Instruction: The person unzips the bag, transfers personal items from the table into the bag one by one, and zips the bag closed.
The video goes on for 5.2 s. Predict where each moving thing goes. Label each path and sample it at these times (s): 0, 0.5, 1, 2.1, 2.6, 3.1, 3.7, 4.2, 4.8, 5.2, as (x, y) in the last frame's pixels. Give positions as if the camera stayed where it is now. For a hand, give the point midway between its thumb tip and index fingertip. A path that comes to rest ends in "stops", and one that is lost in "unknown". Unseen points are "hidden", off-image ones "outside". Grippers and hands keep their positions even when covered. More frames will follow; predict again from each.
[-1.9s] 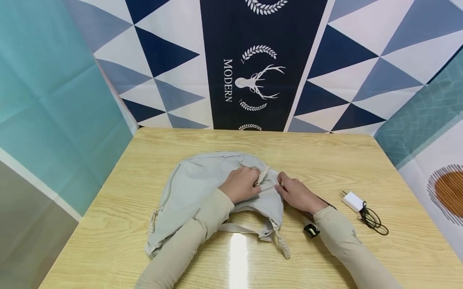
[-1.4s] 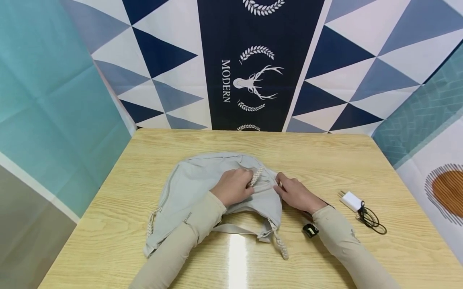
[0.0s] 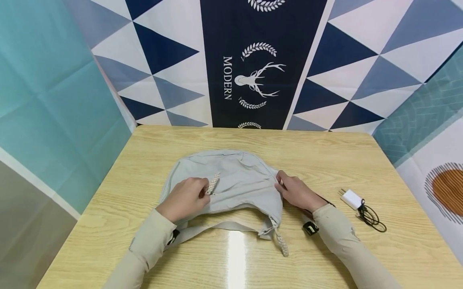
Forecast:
left hand: (212, 197) (193, 202) (168, 208) (181, 191) (200, 201) (214, 209) (214, 193) (219, 170) (209, 152) (209, 152)
right hand: (283, 185) (283, 184) (283, 185) (282, 185) (284, 187) (284, 186) (286, 184) (248, 204) (231, 207) (234, 207)

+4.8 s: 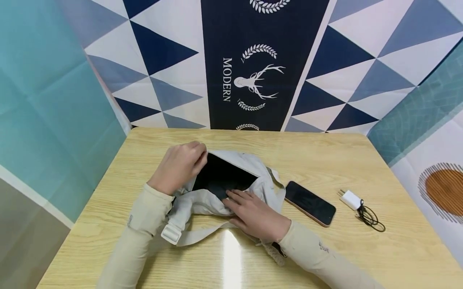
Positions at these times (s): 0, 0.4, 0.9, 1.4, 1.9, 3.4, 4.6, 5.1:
black smartphone with pink edge: (310, 203) (310, 203) (310, 203) (306, 201) (306, 201) (312, 191) (277, 203) (261, 199)
left hand: (211, 155) (211, 155) (212, 160) (212, 161) (210, 163) (212, 166) (213, 167) (215, 168)
right hand: (233, 211) (236, 211) (270, 208) (309, 202) (317, 210) (323, 196) (291, 211) (274, 204)

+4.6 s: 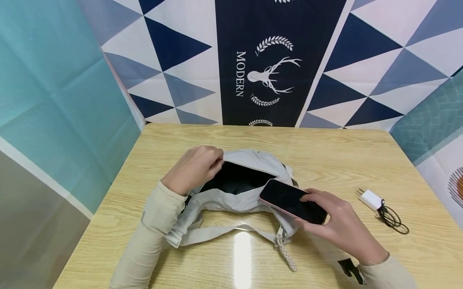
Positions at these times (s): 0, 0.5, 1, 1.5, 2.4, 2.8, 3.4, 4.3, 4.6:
black smartphone with pink edge: (293, 202) (276, 197) (256, 194) (241, 189) (243, 186) (244, 184) (241, 178) (239, 173) (240, 172)
right hand: (306, 211) (289, 203) (268, 200) (251, 196) (263, 204) (261, 208) (256, 212) (254, 198) (252, 202)

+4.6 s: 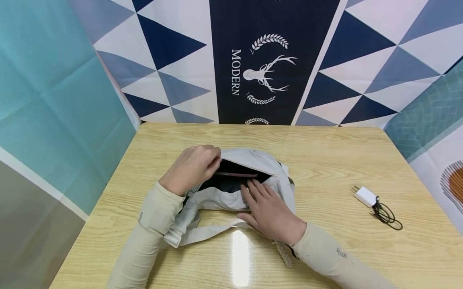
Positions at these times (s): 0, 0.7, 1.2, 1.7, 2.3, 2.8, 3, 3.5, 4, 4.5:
white charger with black cable: (373, 203) (373, 203) (373, 203) (373, 203) (371, 205) (368, 208) (365, 211) (360, 214) (355, 207) (342, 198)
right hand: (248, 201) (267, 211) (315, 192) (353, 189) (380, 206) (377, 211) (374, 214) (370, 215) (366, 208) (353, 200)

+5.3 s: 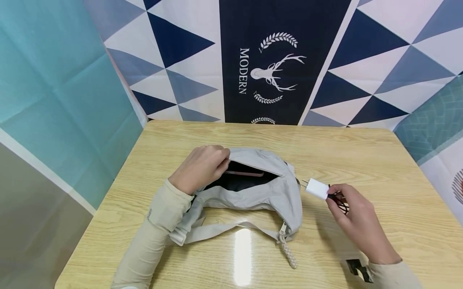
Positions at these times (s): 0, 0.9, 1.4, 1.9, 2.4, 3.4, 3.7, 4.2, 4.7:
white charger with black cable: (326, 193) (269, 188) (243, 184) (233, 180) (235, 178) (235, 177) hidden hidden hidden
left hand: (232, 162) (231, 162) (230, 161) (231, 161) (231, 162) (232, 166) (233, 168) (204, 167) (178, 196)
right hand: (337, 197) (282, 190) (255, 187) (254, 185) (257, 198) (254, 199) (254, 206) (234, 225) (197, 196)

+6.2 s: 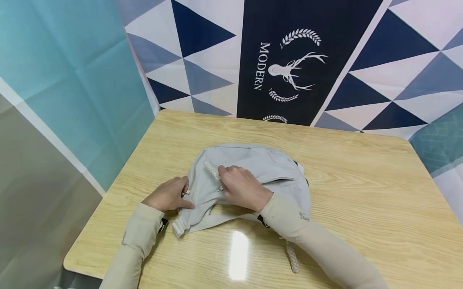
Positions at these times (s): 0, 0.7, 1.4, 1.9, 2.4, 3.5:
left hand: (197, 200) (196, 200) (198, 199) (240, 195) (242, 197) (240, 201)
right hand: (232, 180) (253, 178) (257, 179) (261, 178) (281, 177) (310, 171)

